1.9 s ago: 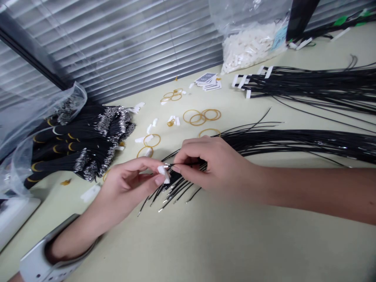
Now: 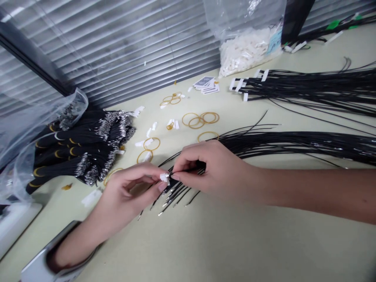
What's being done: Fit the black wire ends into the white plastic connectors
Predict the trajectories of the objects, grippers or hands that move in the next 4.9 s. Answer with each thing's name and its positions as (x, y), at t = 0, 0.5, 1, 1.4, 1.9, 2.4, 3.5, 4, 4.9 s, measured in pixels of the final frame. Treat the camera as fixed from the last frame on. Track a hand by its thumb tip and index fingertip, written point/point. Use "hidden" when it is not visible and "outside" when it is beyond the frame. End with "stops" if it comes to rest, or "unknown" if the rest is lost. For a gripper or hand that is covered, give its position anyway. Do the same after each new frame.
black wire with metal tip: (171, 175) (171, 176) (171, 170) (171, 170) (171, 171) (170, 173) (173, 174) (174, 182) (172, 177)
left hand: (162, 186)/(170, 180) (165, 185)/(171, 183) (163, 182)/(169, 175) (164, 182)/(171, 178) (165, 183)/(171, 179) (166, 185)/(172, 181) (167, 184)/(168, 181) (164, 191)/(165, 188) (164, 187)/(165, 186)

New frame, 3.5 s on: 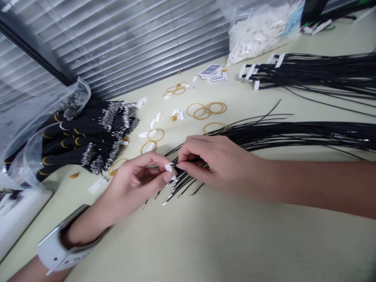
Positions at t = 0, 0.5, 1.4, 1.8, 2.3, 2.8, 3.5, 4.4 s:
white plastic connector: (171, 172) (171, 176) (169, 175) (172, 177) (162, 162) (166, 171) (170, 179) (162, 165)
black wire with metal tip: (177, 164) (179, 171) (176, 167) (177, 170) (174, 161) (175, 168) (175, 175) hidden
left hand: (171, 174)/(172, 171) (168, 180)/(169, 178) (168, 177)/(169, 175) (170, 181)/(174, 179) (164, 163)/(166, 160) (166, 174)/(170, 173) (171, 183)/(176, 189) (165, 167)/(167, 169)
right hand: (182, 163)/(187, 167) (182, 171)/(189, 173) (182, 166)/(187, 170) (180, 169)/(185, 173) (182, 158)/(174, 160) (181, 162)/(182, 167) (185, 172)/(180, 176) (204, 179)/(192, 183)

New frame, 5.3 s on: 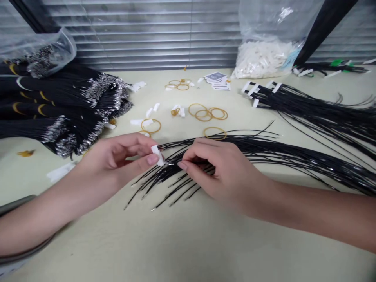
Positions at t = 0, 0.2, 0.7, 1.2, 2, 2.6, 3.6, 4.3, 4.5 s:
white plastic connector: (158, 155) (159, 156) (158, 156) (162, 164) stops
black wire with metal tip: (177, 164) (178, 163) (176, 166) (176, 172) stops
left hand: (165, 157)/(162, 155) (165, 158)/(163, 156) (163, 159)/(162, 156) (165, 166)/(165, 163) (166, 165)/(167, 161) stops
right hand: (185, 162)/(187, 170) (185, 163)/(186, 171) (185, 166)/(188, 173) (190, 168)/(186, 175) (184, 170)/(184, 177) (184, 169)/(184, 175) (186, 169)/(182, 174) (186, 166)/(174, 162) (186, 168)/(179, 159)

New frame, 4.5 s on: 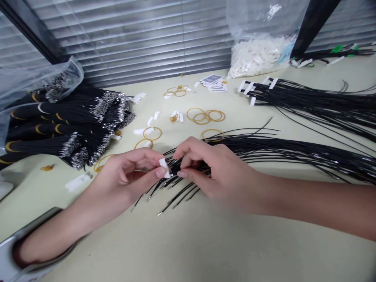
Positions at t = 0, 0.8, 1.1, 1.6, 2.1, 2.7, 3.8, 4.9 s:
black wire with metal tip: (176, 175) (177, 178) (176, 176) (176, 174) (177, 174) (178, 176) (204, 95) hidden
left hand: (167, 170)/(170, 164) (168, 171)/(170, 169) (170, 172)/(173, 170) (169, 173)/(172, 167) (170, 173)/(172, 169) (173, 174)/(175, 172) (261, 142)/(235, 147) (258, 151)/(227, 119)
right hand: (185, 171)/(177, 163) (186, 177)/(182, 165) (184, 174)/(179, 166) (184, 172)/(177, 161) (185, 173)/(179, 159) (186, 173)/(181, 172) (201, 115)/(204, 108) unknown

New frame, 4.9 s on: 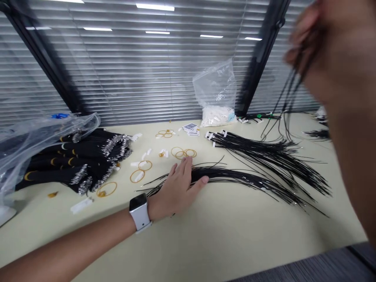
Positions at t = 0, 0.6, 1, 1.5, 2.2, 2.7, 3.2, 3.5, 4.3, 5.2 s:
white plastic connector: hidden (158, 180) (155, 180) (155, 182) (153, 182) (154, 183) (156, 186) (156, 187) (156, 188) (159, 194)
left hand: (204, 178)/(194, 159) (160, 176)/(159, 177) (157, 178)/(157, 178) (155, 181)/(158, 180) (155, 180)/(156, 181) (155, 182)/(157, 181) (157, 185)/(158, 184) (159, 185)/(161, 184) (159, 186)/(161, 186) (159, 193)/(163, 191)
right hand: (296, 6)/(274, 38) (165, 181)/(172, 179) (168, 195)/(169, 195) (169, 193)/(170, 198) (172, 188)/(170, 192) (174, 183)/(173, 188) (175, 182)/(174, 187) (175, 183)/(174, 187) (176, 184)/(174, 188) (173, 188)/(173, 192)

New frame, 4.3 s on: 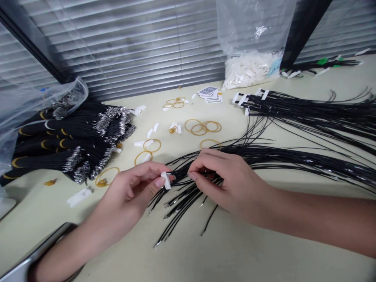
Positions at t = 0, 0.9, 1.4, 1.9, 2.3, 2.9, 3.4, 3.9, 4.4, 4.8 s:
white plastic connector: (166, 180) (171, 187) (164, 175) (164, 176) (171, 183) (173, 186) (175, 189) (181, 193) (169, 177) (164, 170)
black wire with metal tip: hidden hidden hidden hidden (180, 174) (179, 177) (185, 183) (187, 186) hidden hidden
left hand: (171, 178)/(173, 176) (172, 185)/(177, 182) (165, 177)/(169, 173) (168, 174)/(168, 171) (173, 184)/(176, 177) (174, 186)/(176, 180) (177, 189)/(179, 183) (182, 193)/(189, 189) (169, 180)/(173, 174) (165, 172)/(170, 167)
right hand: (196, 173)/(194, 180) (192, 180)/(191, 185) (188, 202)/(187, 197) (190, 184)/(190, 182) (195, 176)/(196, 187) (197, 182)/(184, 181) (199, 184)/(193, 193) (200, 184)/(190, 194) (190, 214)/(195, 212) (191, 188)/(190, 194)

